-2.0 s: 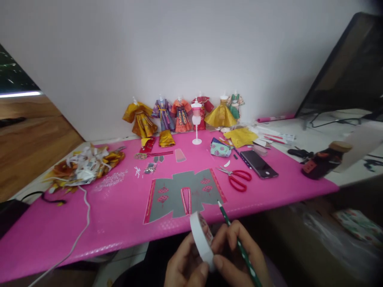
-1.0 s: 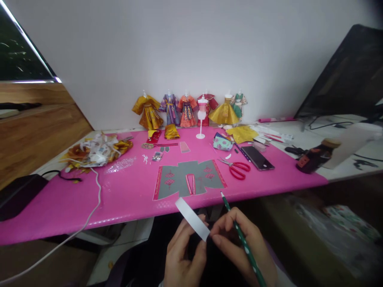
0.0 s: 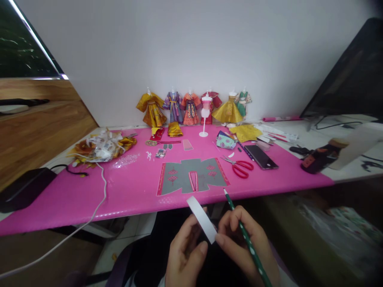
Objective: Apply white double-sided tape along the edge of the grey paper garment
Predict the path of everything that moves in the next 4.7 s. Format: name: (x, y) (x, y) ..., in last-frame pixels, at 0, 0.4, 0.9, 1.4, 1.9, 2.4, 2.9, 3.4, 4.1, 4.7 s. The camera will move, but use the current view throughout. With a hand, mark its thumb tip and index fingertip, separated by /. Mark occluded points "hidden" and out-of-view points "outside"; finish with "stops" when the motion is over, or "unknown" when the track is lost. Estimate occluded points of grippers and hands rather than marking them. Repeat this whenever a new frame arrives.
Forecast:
white double-sided tape roll: (202, 220) (205, 226) (207, 228) (209, 229) (209, 230) (211, 231) stops
green polka-dot pen knife: (248, 238) (252, 239) (247, 239) (277, 259) (285, 252) (286, 262) (276, 265) stops
left hand: (206, 241)/(203, 215) (200, 231)/(204, 213) (205, 230)/(207, 213) (219, 245)/(213, 213) (220, 247)/(214, 212) (224, 249)/(217, 212) (224, 251)/(217, 215) stops
right hand: (216, 235)/(234, 234) (222, 232)/(232, 232) (221, 243)/(228, 235) (247, 248)/(254, 252) (234, 247)/(236, 253) (236, 249)/(245, 259) (235, 249)/(245, 262) (235, 250)/(243, 265) (234, 250)/(241, 262) (234, 249)/(241, 261)

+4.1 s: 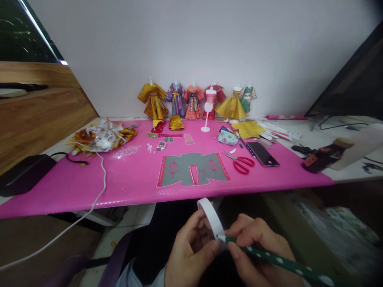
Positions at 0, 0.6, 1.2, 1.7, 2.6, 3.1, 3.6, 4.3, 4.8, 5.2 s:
green polka-dot pen knife: (274, 258) (275, 256) (274, 255) (281, 256) stops
left hand: (223, 242)/(218, 210) (224, 244)/(218, 210) (224, 241)/(219, 209) (226, 242)/(220, 210) (227, 246)/(221, 214) (227, 245)/(220, 212) (227, 247)/(221, 213) (229, 247)/(221, 215) stops

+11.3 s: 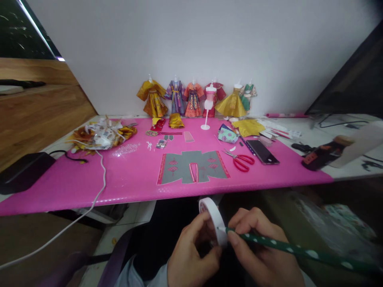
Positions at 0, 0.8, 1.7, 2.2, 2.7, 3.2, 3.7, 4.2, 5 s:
white double-sided tape roll: (212, 222) (206, 216) (206, 218) (206, 218) (207, 220) (208, 222) (211, 222) stops
green polka-dot pen knife: (285, 247) (257, 238) (263, 240) (261, 239) (259, 239) (252, 234) (252, 235) (257, 237) (294, 249)
left hand: (222, 253)/(223, 216) (214, 236)/(205, 202) (216, 242)/(207, 208) (216, 242)/(207, 209) (215, 240)/(208, 207) (214, 248)/(210, 207) (221, 252)/(215, 210) (224, 251)/(218, 209) (221, 243)/(215, 204)
right hand: (232, 232)/(239, 240) (225, 229)/(225, 222) (222, 235)/(232, 221) (223, 232)/(232, 221) (221, 231)/(232, 221) (218, 228)/(233, 224) (218, 227)/(232, 224) (222, 230)/(234, 223) (248, 232)/(251, 241)

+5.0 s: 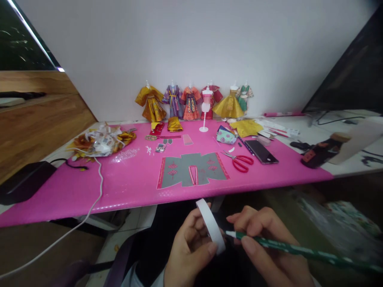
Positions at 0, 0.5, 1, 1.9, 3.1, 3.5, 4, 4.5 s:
green polka-dot pen knife: (290, 249) (284, 258) (279, 264) (265, 269) stops
left hand: (220, 246)/(214, 207) (226, 250)/(218, 213) (227, 255)/(219, 217) (222, 261)/(218, 215) (223, 261)/(219, 216) (222, 262)/(219, 216) (225, 260)/(219, 216) (227, 260)/(219, 216)
right hand: (245, 233)/(248, 242) (236, 240)/(242, 254) (235, 248)/(241, 260) (235, 251)/(244, 268) (223, 256)/(233, 261) (232, 251)/(239, 268) stops

